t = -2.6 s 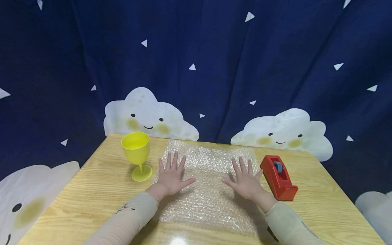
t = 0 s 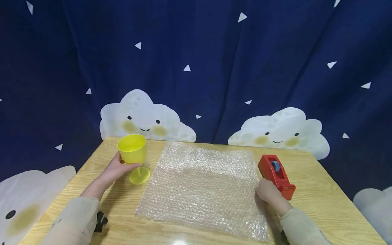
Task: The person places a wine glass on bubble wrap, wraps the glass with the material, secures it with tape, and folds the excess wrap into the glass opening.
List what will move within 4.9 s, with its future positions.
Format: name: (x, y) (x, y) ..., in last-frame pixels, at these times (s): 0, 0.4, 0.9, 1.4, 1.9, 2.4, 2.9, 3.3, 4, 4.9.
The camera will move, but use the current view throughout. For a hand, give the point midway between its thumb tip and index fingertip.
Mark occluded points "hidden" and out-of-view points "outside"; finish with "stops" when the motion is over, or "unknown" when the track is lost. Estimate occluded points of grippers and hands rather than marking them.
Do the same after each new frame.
yellow plastic wine glass: (135, 158) (136, 153) (145, 146) (186, 156) (214, 164) (230, 172) (239, 179) (241, 185) (242, 192) (236, 192)
left hand: (137, 155) (138, 150) (150, 142) (189, 152) (218, 161) (232, 169) (241, 175) (245, 180) (245, 186) (233, 175)

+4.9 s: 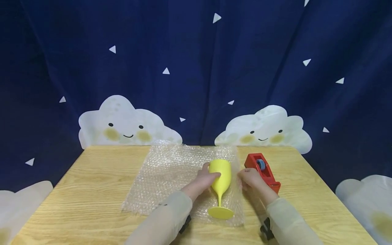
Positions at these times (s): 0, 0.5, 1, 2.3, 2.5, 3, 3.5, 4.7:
yellow plastic wine glass: (220, 184) (219, 184) (218, 185) (211, 184) (210, 184) stops
left hand: (215, 169) (215, 169) (220, 169) (210, 174) (209, 173) (207, 173) (209, 176) (205, 170)
right hand: (240, 177) (233, 172) (231, 170) (230, 170) (226, 168) (222, 166) (216, 172) (217, 168)

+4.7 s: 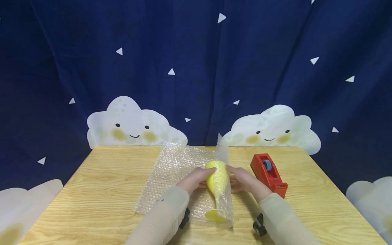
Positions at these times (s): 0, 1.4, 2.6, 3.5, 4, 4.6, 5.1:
yellow plastic wine glass: (217, 186) (218, 187) (214, 188) (211, 187) (211, 187) (209, 187) (206, 188)
left hand: (215, 172) (210, 174) (207, 173) (201, 181) unknown
right hand: (228, 170) (221, 174) (220, 175) (218, 174) stops

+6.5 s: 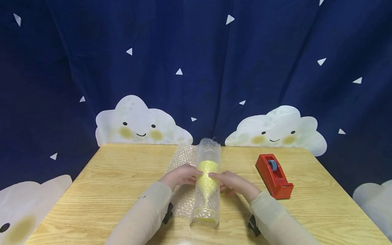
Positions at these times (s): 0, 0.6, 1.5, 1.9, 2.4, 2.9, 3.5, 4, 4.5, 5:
yellow plastic wine glass: (207, 186) (205, 186) (202, 186) (199, 185) (198, 186) (202, 187) (203, 188) (202, 188) (201, 188) (198, 188)
left hand: (205, 174) (202, 171) (199, 170) (198, 171) (198, 172) (199, 173) (201, 173) (199, 172) (199, 173) (196, 171)

